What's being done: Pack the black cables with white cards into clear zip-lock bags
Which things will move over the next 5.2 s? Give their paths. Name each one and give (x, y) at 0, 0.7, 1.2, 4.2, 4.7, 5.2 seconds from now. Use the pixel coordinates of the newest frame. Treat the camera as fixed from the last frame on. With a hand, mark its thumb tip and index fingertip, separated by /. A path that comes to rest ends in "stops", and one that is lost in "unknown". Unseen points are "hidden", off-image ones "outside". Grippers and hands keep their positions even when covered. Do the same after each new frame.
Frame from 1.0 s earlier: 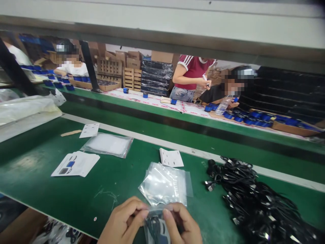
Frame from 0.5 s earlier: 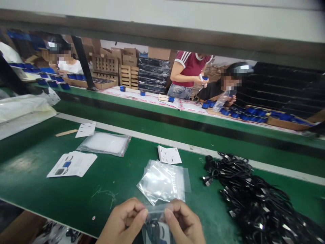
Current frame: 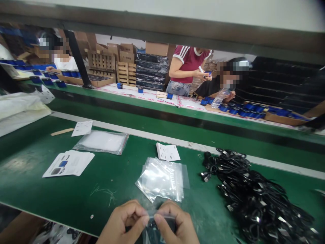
clear zip-lock bag with black cable and card: (156, 229) (152, 222) (154, 226) hidden hidden hidden
clear zip-lock bag: hidden hidden hidden (139, 204) (139, 203) (139, 197)
left hand: (151, 214)/(146, 229) (147, 205)/(147, 209) (150, 204)/(150, 215) unknown
right hand: (157, 214)/(156, 224) (159, 209)/(155, 215) (161, 208)/(159, 219) (151, 225)/(155, 232) (151, 230)/(153, 232) (154, 229)/(148, 210)

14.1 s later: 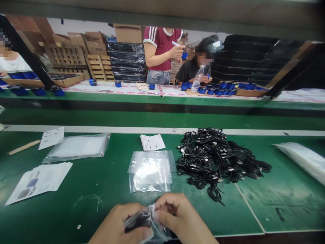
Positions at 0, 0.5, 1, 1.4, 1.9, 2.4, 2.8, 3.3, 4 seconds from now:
clear zip-lock bag: (145, 224) (148, 221) (145, 217) (147, 217) (149, 218) (146, 216) (148, 216) (148, 222) (148, 225)
coiled black cable: (141, 222) (145, 221) (144, 217) (147, 215) (147, 218) (145, 212) (148, 213) (148, 222) (148, 223)
white printed card: (155, 234) (147, 232) (146, 228) (147, 228) (149, 229) (147, 229) (149, 227) (149, 232) (148, 234)
left hand: (151, 226)/(149, 227) (143, 205)/(141, 219) (152, 208)/(150, 210) (144, 199)/(145, 203) (142, 201)/(138, 214) (135, 198)/(136, 201) (142, 198)/(144, 204) (146, 203)/(147, 212) (145, 208)/(147, 213)
right hand: (149, 216)/(152, 218) (151, 210)/(150, 206) (150, 202)/(150, 210) (156, 198)/(159, 206) (158, 197)/(160, 207) (150, 199)/(150, 215) (154, 196)/(154, 206) (151, 205)/(152, 214) (154, 207)/(151, 214)

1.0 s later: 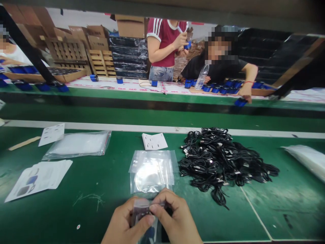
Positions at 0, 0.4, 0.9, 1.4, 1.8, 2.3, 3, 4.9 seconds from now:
clear zip-lock bag: (146, 220) (148, 221) (150, 222) (147, 220) (149, 221) (150, 227) (150, 229) hidden
coiled black cable: (145, 221) (148, 218) (148, 222) (146, 216) (149, 217) (150, 227) (150, 228) hidden
white printed card: (147, 233) (148, 233) (150, 235) (148, 234) (150, 232) (150, 237) (150, 240) hidden
left hand: (153, 212)/(151, 213) (146, 202)/(146, 205) (143, 204)/(139, 218) (136, 201)/(137, 203) (144, 201)/(146, 207) (147, 207)/(148, 216) (146, 211)/(149, 217) (134, 200)/(134, 192)
right hand: (151, 205)/(152, 213) (157, 201)/(161, 209) (160, 200)/(162, 211) (151, 202)/(151, 218) (156, 199)/(156, 210) (153, 208)/(153, 218) (156, 211)/(153, 218) (140, 209)/(133, 207)

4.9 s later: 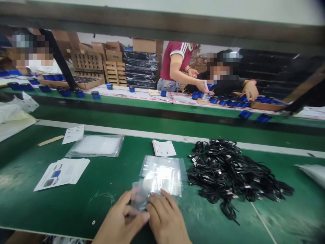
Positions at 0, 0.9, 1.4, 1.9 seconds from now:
left hand: (146, 201)/(145, 195) (129, 196)/(125, 185) unknown
right hand: (154, 208)/(146, 208) (162, 198)/(165, 209) (153, 221)/(155, 224) (154, 213)/(149, 221)

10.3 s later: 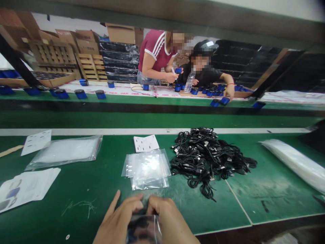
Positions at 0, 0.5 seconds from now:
clear zip-lock bag: (144, 229) (140, 221)
coiled black cable: (141, 225) (134, 218)
right hand: (148, 226)/(151, 224) (146, 223)/(145, 217)

